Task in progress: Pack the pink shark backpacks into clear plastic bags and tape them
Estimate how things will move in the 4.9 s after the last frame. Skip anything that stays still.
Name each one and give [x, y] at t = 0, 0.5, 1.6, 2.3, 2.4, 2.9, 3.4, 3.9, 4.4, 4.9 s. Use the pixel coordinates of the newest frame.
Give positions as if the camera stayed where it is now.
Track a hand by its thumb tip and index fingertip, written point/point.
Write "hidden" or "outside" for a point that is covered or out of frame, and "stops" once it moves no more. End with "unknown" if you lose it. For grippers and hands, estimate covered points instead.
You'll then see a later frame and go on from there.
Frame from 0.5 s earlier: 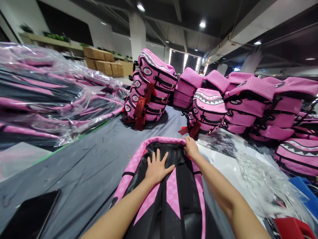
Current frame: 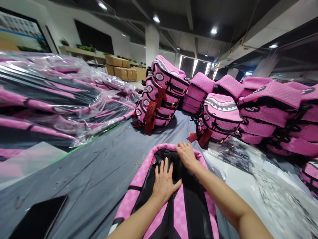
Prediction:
pink and black shark backpack: [171, 202] [171, 202] [166, 198] [168, 192] [168, 193] [154, 203] [160, 218] [158, 214] stops
left hand: [180, 176]/[173, 161] [181, 178]/[171, 162] outside [164, 210]/[167, 190] [165, 208]/[169, 188] outside outside outside outside outside
right hand: [179, 150]/[177, 148] [169, 154]/[169, 154] [173, 202]/[167, 199] outside outside outside outside outside unknown

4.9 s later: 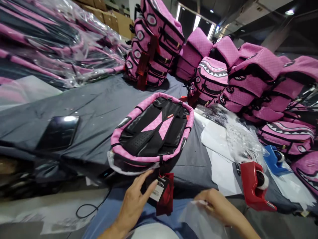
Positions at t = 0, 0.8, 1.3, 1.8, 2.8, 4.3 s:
white translucent wrapping sheet: [201, 219] [177, 184] [155, 179] [174, 183] [152, 214] [148, 195]
left hand: [151, 181]/[151, 172] [158, 169]/[160, 180] [158, 184]/[157, 186] [156, 170]/[160, 172] [148, 171]/[151, 172] [148, 178]/[150, 171]
right hand: [199, 203]/[199, 214] [163, 157]/[170, 164] [156, 168]/[155, 166] [157, 168]/[155, 166] [147, 173]/[147, 168] [154, 168]/[153, 172]

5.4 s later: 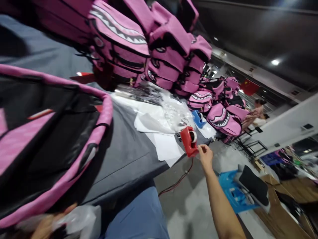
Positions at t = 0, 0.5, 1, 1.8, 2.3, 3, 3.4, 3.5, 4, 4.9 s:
pink and black shark backpack: [40, 136] [40, 136] [40, 136] [40, 136] [40, 136] [40, 136] [40, 136] [40, 136] [40, 136] [65, 170]
white translucent wrapping sheet: hidden hidden hidden [109, 217] [114, 211] [108, 215] [106, 215] [106, 215] [98, 218] [144, 196]
piece of clear tape: hidden [199, 147] [147, 171] [55, 211] [53, 210] [51, 212] [51, 214] [52, 214] hidden hidden
right hand: [196, 145]/[195, 148] [200, 142]/[202, 148] [150, 162]/[153, 169] [41, 215]/[60, 214] [59, 203]/[60, 207] [58, 207]/[59, 210] [55, 208]/[59, 204] [53, 208]/[60, 205] outside/[39, 222] [120, 178]/[132, 178]

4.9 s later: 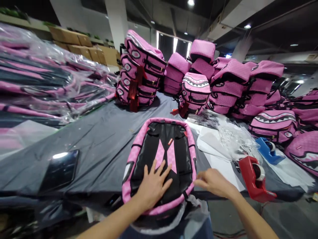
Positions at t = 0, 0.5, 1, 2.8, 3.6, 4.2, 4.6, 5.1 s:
pink and black shark backpack: [161, 163] [159, 164] [160, 159] [159, 152] stops
clear plastic bag: hidden hidden hidden hidden [200, 122] [189, 118] [181, 132] [178, 138]
left hand: [168, 177]/[172, 164] [159, 165]/[168, 159] [174, 144]/[175, 134] [170, 148]/[173, 137] [171, 147]/[173, 137] [174, 137]/[174, 134] [172, 140]/[169, 147] [160, 140]/[162, 135]
right hand: [190, 180]/[195, 185] [161, 205]/[164, 198] [157, 199]/[162, 191] unknown

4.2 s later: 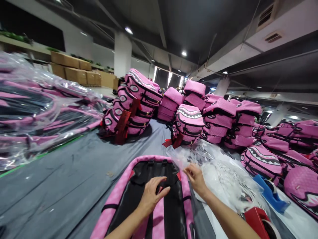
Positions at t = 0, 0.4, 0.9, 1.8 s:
clear plastic bag: [186, 159] [177, 182] [171, 191] [166, 207]
left hand: [168, 186]/[168, 179] [167, 198]/[161, 208] [151, 200]/[154, 189] outside/[117, 220]
right hand: [183, 169]/[184, 175] [183, 195]/[181, 203] [163, 211]/[168, 208] [224, 218]/[228, 218]

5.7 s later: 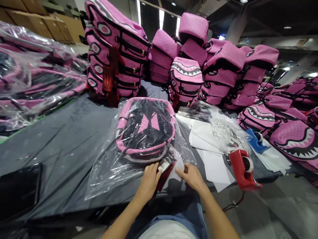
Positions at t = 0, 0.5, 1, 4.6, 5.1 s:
white translucent wrapping sheet: [176, 169] [180, 175] [179, 178] hidden hidden
clear plastic bag: [139, 151] [139, 151] [139, 151] [142, 169] [145, 164]
left hand: [160, 171]/[161, 165] [167, 168]/[162, 174] [171, 171]/[163, 178] [75, 200]/[76, 210] [62, 229]/[83, 219]
right hand: [176, 169]/[181, 173] [187, 173]/[185, 176] [180, 174]/[178, 180] [196, 167]/[201, 175] [204, 186]/[203, 183]

